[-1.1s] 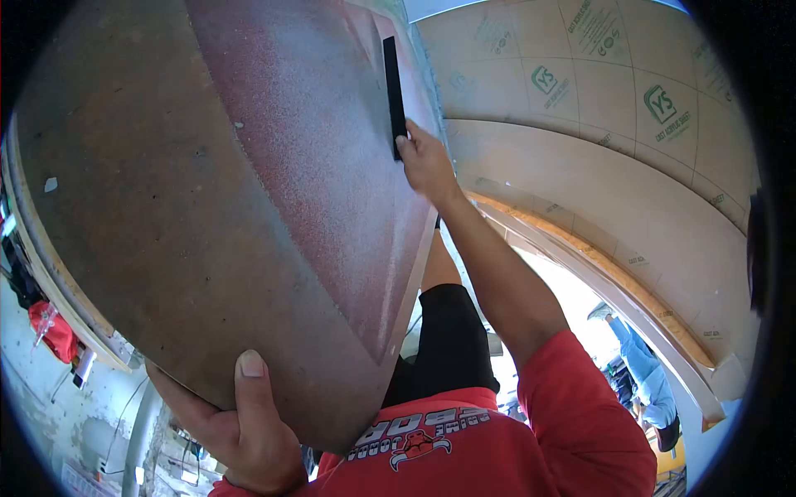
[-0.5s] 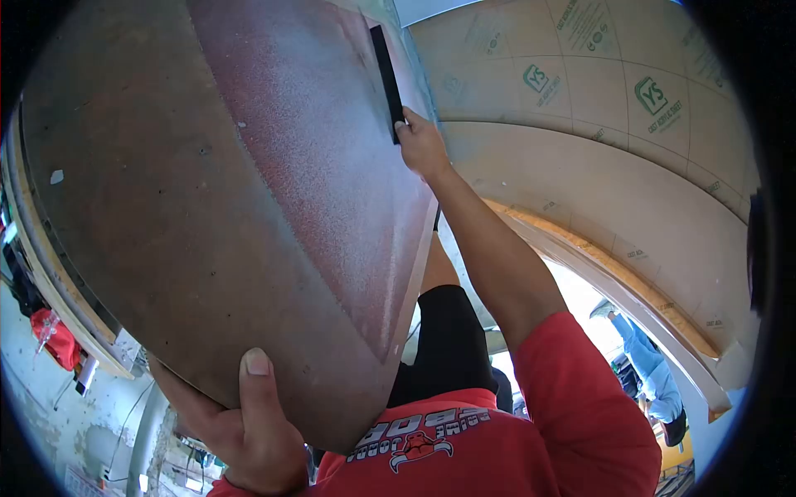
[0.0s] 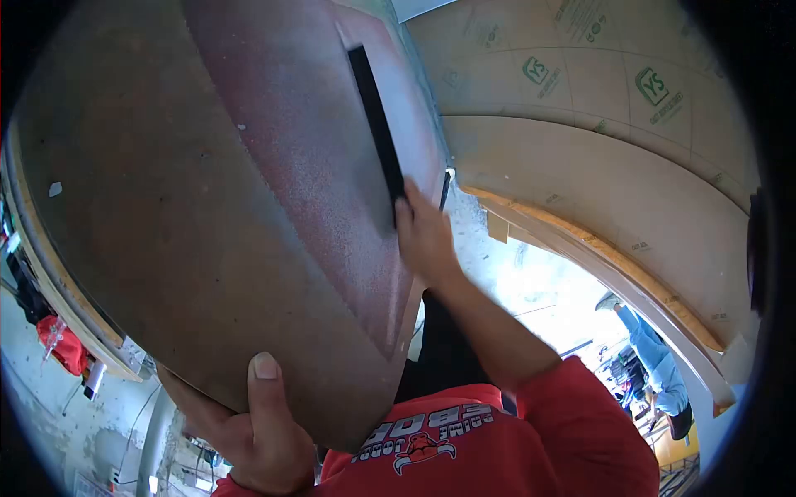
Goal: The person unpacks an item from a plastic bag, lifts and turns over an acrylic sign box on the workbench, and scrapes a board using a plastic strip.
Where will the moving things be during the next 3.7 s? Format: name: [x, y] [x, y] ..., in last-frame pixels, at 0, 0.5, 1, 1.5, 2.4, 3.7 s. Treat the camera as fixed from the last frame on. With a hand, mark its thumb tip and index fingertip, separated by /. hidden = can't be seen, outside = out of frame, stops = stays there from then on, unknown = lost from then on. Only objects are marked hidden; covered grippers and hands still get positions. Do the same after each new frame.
paint-stained board: [243, 199] [493, 222] [713, 180] hidden hidden hidden
black plastic strip: [379, 130] [513, 53] hidden [729, 228] hidden hidden
left hand: [254, 361]/[173, 318] [429, 396]/[266, 296] [728, 224]/[725, 131] unknown
right hand: [401, 204]/[406, 181] [537, 111]/[510, 93] unknown

